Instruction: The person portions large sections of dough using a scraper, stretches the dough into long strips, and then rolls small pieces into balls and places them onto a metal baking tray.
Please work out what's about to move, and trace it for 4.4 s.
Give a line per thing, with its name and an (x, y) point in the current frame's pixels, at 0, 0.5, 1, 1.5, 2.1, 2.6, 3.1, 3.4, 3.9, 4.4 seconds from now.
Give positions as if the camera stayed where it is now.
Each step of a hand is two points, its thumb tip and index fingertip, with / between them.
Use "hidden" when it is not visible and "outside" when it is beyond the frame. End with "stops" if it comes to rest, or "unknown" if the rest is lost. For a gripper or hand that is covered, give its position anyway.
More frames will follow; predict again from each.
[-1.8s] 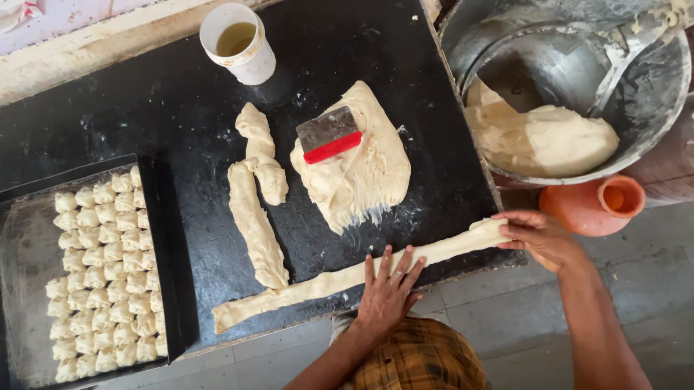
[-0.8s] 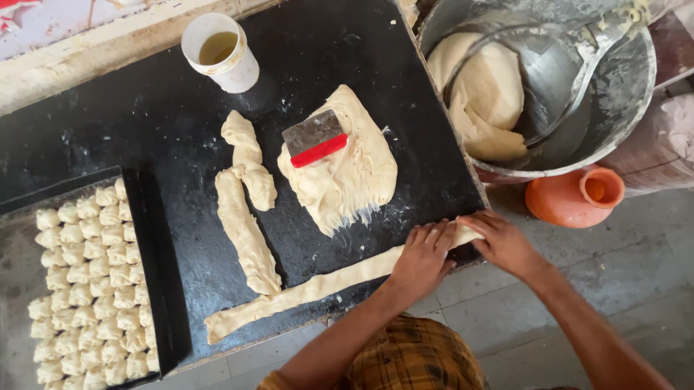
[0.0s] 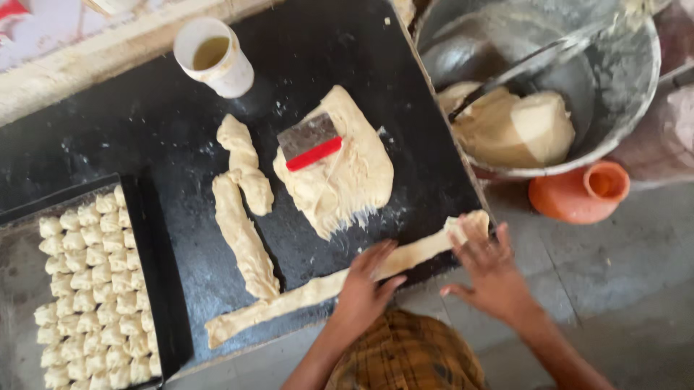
metal dough scraper with red handle: (309, 142) (309, 142) (309, 142) (309, 142) (309, 142) (309, 142) (311, 127) (508, 198) (482, 233) (462, 252)
long flattened dough strip: (345, 282) (352, 275) (342, 282) (336, 288) (321, 298) (335, 286) stops
left hand: (400, 282)/(391, 246) (246, 324)/(239, 313) (217, 337)/(194, 324) (216, 337)/(204, 328) (200, 336)/(203, 319) (209, 334)/(199, 318) (202, 327)/(199, 318) (193, 323)/(193, 317) (194, 320)/(196, 322) (194, 321)/(197, 323)
right hand: (445, 289)/(455, 230) (390, 317)/(400, 254) (332, 353)/(334, 281) (273, 375)/(279, 300) outside/(198, 332) (320, 190)/(324, 165) (337, 138)/(333, 127) (504, 207)/(531, 183) (489, 250)/(503, 230) (469, 268)/(484, 247)

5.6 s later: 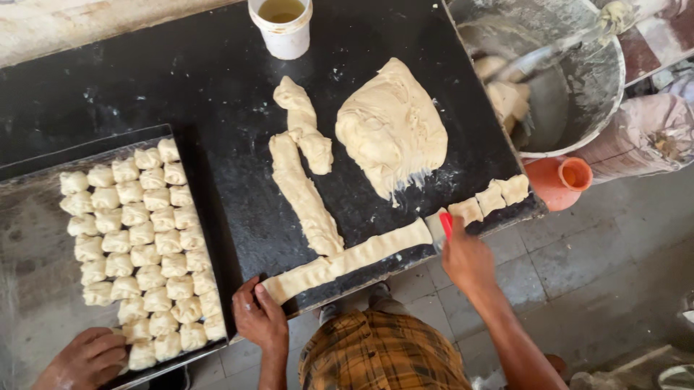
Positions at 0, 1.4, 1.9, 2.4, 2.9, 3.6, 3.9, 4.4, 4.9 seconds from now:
metal dough scraper with red handle: (439, 227) (333, 255) (299, 267) (272, 275) (437, 174) (466, 166) stops
small dough piece 1: hidden hidden hidden (269, 295) (292, 324) (335, 273) (346, 253) (362, 253) (378, 262)
left hand: (258, 285)/(256, 281) (259, 293)/(251, 284) (259, 298)/(251, 287) (272, 298)/(262, 291) (276, 315)/(291, 305) (335, 275)/(335, 264) (345, 257)/(342, 245) (354, 256)/(356, 240) (377, 266)/(357, 243)
right hand: (445, 240)/(456, 222) (343, 269)/(352, 246) (311, 276)/(321, 254) (287, 284)/(294, 263) (440, 169)/(449, 158) (410, 197)/(406, 192) (391, 198)/(384, 190) (386, 246)/(376, 235) (379, 252)/(370, 247)

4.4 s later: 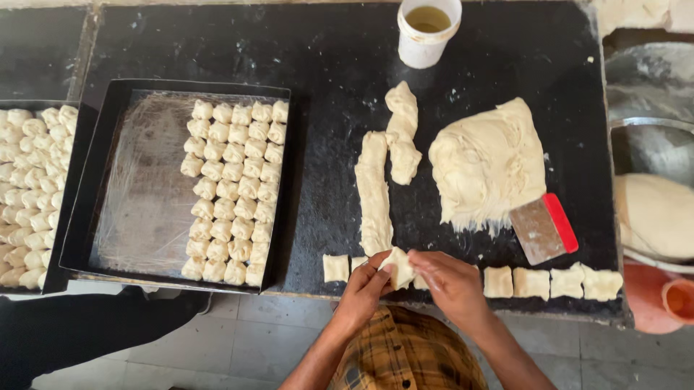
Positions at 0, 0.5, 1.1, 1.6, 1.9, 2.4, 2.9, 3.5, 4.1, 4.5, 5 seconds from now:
small dough piece 1: (397, 268) (408, 283) (409, 286) (406, 285) (409, 266) (409, 244) (407, 253) (359, 250) (201, 167) (207, 178) (207, 178)
small dough piece 2: (336, 268) (336, 268) (336, 268) (336, 268) (336, 268) (336, 268) (336, 268) (336, 268) (336, 268) (336, 268) (351, 275)
left hand: (389, 266)/(397, 253) (405, 286)/(397, 257) (402, 290)/(419, 278) (406, 303)/(404, 275) (403, 265)/(413, 251) (423, 252)/(414, 230) (402, 244)/(414, 237) (354, 256)/(362, 235) (192, 315)/(202, 300) (200, 292)/(214, 279) (316, 269)/(319, 257)
right hand: (422, 272)/(417, 257) (413, 274)/(407, 265) (415, 298)/(425, 247) (415, 284)/(411, 279) (408, 301)/(415, 273) (428, 282)/(429, 274) (435, 279)/(435, 256) (371, 257)/(349, 223) (195, 171)/(186, 159) (234, 161)/(233, 143) (349, 282)/(356, 272)

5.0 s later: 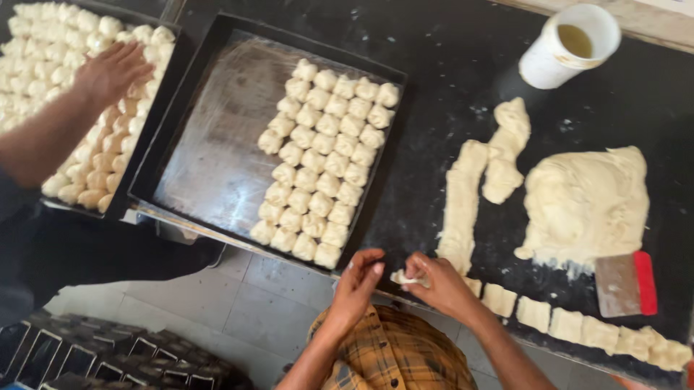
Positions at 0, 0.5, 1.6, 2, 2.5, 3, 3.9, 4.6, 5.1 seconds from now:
small dough piece 2: (403, 278) (428, 276) (446, 265) (453, 300) (471, 315) (462, 315) (429, 298) (244, 220) (261, 227)
left hand: (379, 267)/(379, 255) (433, 281)/(432, 274) (447, 270)/(454, 258) (456, 312)/(455, 283) (461, 313)/(477, 305) (475, 334)/(467, 305) (434, 306)/(436, 288) (272, 294)/(281, 284) (336, 272)/(346, 268)
right hand: (404, 286)/(412, 277) (522, 250)/(528, 239) (470, 287)/(469, 272) (471, 297)/(465, 280) (466, 335)/(476, 320) (478, 310)/(473, 294) (453, 318)/(429, 277) (243, 222)/(233, 211) (452, 230)/(453, 222)

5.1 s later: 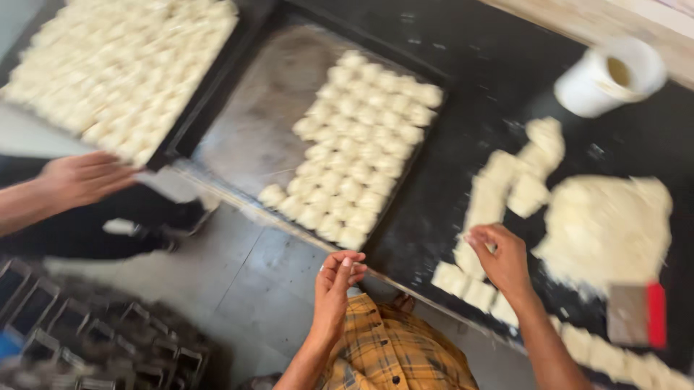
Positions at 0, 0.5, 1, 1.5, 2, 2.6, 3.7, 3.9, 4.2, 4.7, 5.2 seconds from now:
small dough piece 3: (479, 295) (492, 323) (489, 297) (476, 288) (505, 312) (525, 327) (443, 281) (410, 250) (308, 171) (295, 187) (295, 187)
small dough piece 4: (450, 278) (450, 278) (450, 278) (450, 278) (450, 278) (450, 278) (450, 278) (450, 278) (450, 278) (450, 278) (466, 281)
left hand: (347, 257)/(357, 255) (483, 318)/(482, 302) (495, 309)/(493, 292) (482, 289)/(480, 274) (507, 317)/(518, 288) (511, 331)/(536, 323) (442, 290)/(448, 270) (395, 247)/(400, 227) (300, 237)/(306, 222) (342, 235)/(348, 229) (439, 274)/(446, 272)
right hand: (468, 238)/(469, 230) (495, 327)/(503, 317) (576, 274)/(580, 270) (544, 311)/(543, 293) (531, 318)/(539, 299) (540, 341)/(559, 300) (451, 275)/(430, 247) (414, 256)/(404, 232) (312, 177)/(303, 168) (428, 188)/(431, 173) (468, 291)/(470, 275)

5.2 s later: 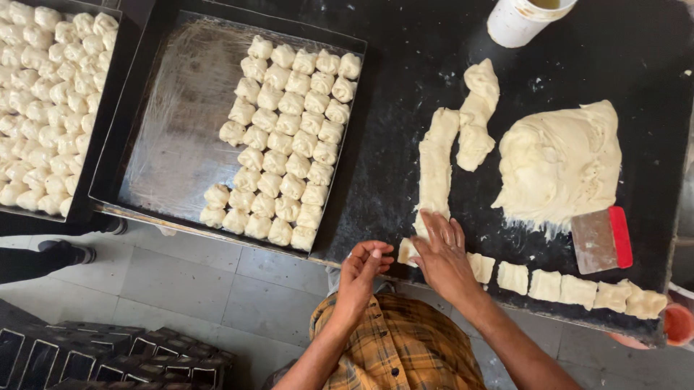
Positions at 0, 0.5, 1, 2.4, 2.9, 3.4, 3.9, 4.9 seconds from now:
small dough piece 4: (410, 252) (427, 291) (426, 285) (382, 258) (251, 172) (232, 174) stops
small dough piece 5: (513, 277) (513, 277) (513, 277) (513, 277) (516, 280) (519, 282) (523, 284) (453, 261)
left hand: (378, 253)/(386, 249) (432, 293)/(431, 273) (410, 278)/(427, 268) (378, 263)/(385, 246) (248, 243)/(234, 225) (250, 241)/(250, 229) (419, 250)/(426, 244) (438, 272)/(452, 249)
right hand: (415, 262)/(414, 246) (437, 287)/(434, 269) (421, 314)/(419, 286) (397, 246)/(377, 223) (255, 176)/(246, 165) (312, 145)/(309, 128) (526, 283)/(528, 267) (525, 218)/(525, 212)

